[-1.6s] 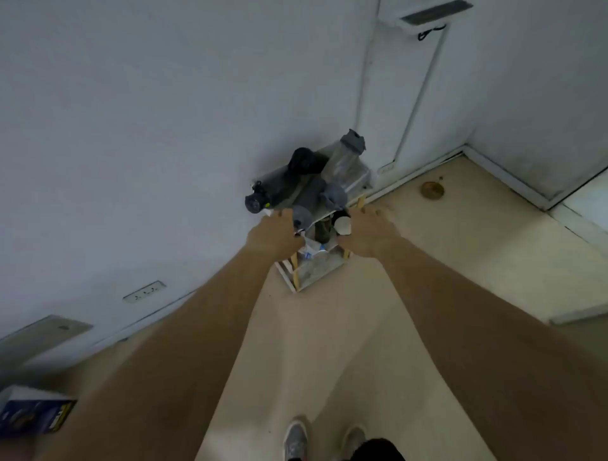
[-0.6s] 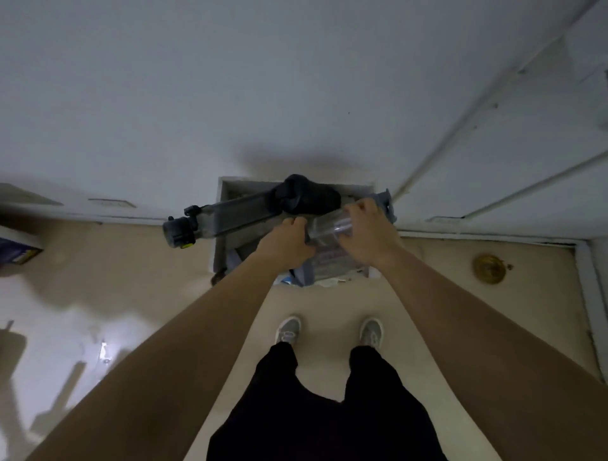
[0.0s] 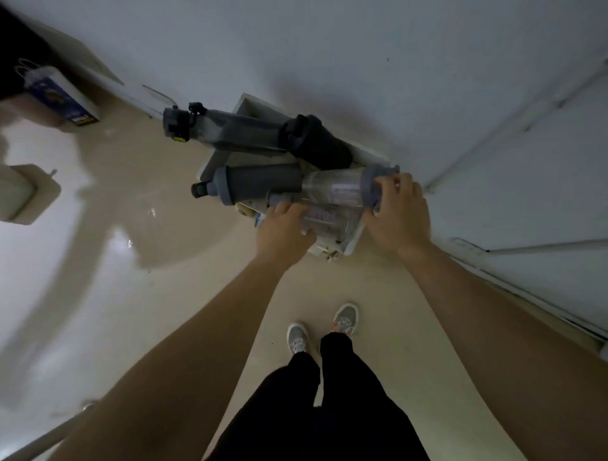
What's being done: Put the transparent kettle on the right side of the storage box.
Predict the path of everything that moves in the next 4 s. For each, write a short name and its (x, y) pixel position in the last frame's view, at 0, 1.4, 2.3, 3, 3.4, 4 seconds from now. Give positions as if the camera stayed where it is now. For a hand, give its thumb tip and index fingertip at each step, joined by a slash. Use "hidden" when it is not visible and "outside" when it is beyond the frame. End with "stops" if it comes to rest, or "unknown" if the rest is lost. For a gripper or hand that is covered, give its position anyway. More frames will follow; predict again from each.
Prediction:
transparent shaker bottle with gray lid: (347, 186) (375, 167) (368, 163) stops
transparent shaker bottle with gray lid: (316, 216) (302, 213) (309, 213) (302, 204) (339, 206) (348, 206)
left hand: (312, 230)/(304, 209) (340, 236)/(338, 187) (305, 219)/(290, 192) (268, 203)/(271, 203) (307, 198)/(315, 203) (319, 199)/(327, 201)
right hand: (368, 211)/(379, 186) (353, 182)/(391, 149) (326, 204)/(341, 172) (309, 228)/(319, 188) (315, 229)/(344, 205) (322, 232)/(361, 213)

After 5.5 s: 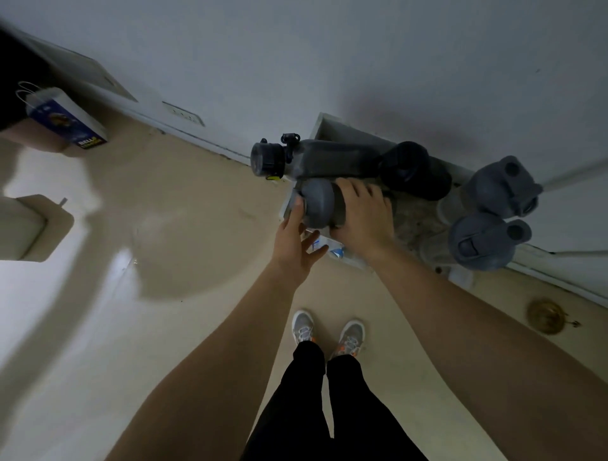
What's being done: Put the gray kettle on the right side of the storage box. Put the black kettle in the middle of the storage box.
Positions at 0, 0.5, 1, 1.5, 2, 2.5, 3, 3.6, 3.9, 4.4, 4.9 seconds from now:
gray shaker bottle: (330, 202) (381, 184) (386, 194) (385, 203) stops
black shaker bottle: (414, 171) (414, 171) (414, 171) (414, 171) (414, 171) (414, 171) (414, 171) (414, 171) (445, 168) (438, 172) (433, 141)
tall smoky gray bottle with yellow button: (313, 159) (313, 159) (313, 159) (313, 159) (323, 191) (329, 144) (371, 130) (364, 123) stops
left hand: (305, 198)/(309, 207) (402, 184)/(366, 173) (409, 199)/(368, 180) (355, 206)/(334, 208) (282, 202)/(283, 208) (346, 129)/(314, 115) (351, 125)/(345, 122) (434, 126)/(436, 124) (467, 110)/(461, 119) (459, 100)/(456, 110) (444, 117)/(438, 103)

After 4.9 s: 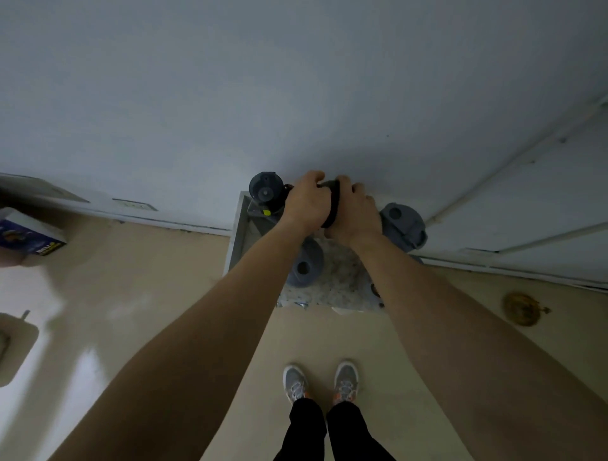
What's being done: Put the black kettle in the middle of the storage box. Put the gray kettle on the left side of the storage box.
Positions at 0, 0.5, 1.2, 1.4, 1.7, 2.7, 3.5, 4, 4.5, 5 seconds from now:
gray shaker bottle: (305, 263) (305, 263) (305, 263) (305, 263) (304, 264) (339, 273) stops
black shaker bottle: (330, 202) (349, 210) (337, 227) (324, 226) (324, 226) (324, 226) (322, 221) (339, 221) (337, 235) (337, 235)
tall smoky gray bottle with yellow button: (267, 199) (267, 199) (267, 199) (267, 199) (267, 199) (267, 199) (267, 199) (267, 199) (267, 199) (276, 208)
left hand: (324, 187)/(322, 173) (336, 199)/(348, 191) (327, 218)/(338, 210) (293, 231)/(302, 216) (297, 245)/(292, 243) (330, 261)/(321, 255) (313, 231)/(321, 234) (329, 221)/(338, 230) (252, 242)/(259, 243) (267, 213)/(257, 207)
right hand: (328, 231)/(336, 185) (322, 225)/(349, 212) (333, 240)/(348, 226) (336, 256)/(337, 250) (308, 257)/(310, 252) (347, 294)/(350, 297) (322, 217)/(332, 211) (340, 215)/(344, 225) (306, 182)/(309, 190) (279, 182)/(271, 192)

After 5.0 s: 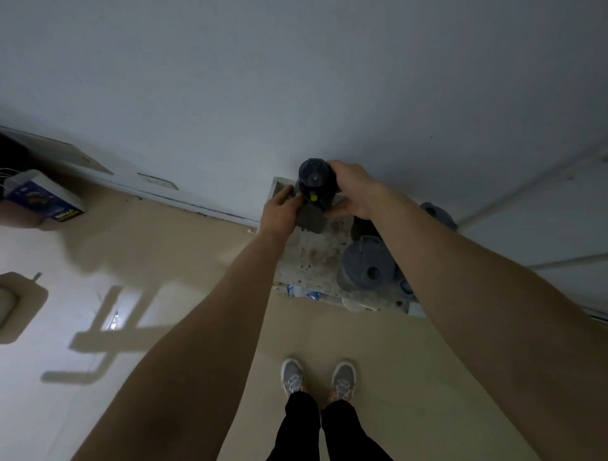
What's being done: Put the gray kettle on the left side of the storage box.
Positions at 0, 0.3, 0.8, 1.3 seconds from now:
tall smoky gray bottle with yellow button: (314, 194) (329, 196) (336, 199) (344, 202)
left hand: (305, 198)/(293, 192) (319, 197)/(308, 190) (325, 205)/(312, 193) (367, 241)/(348, 237)
right hand: (323, 169)/(313, 178) (339, 168)/(331, 181) (358, 169)/(352, 183) (395, 251)/(393, 236)

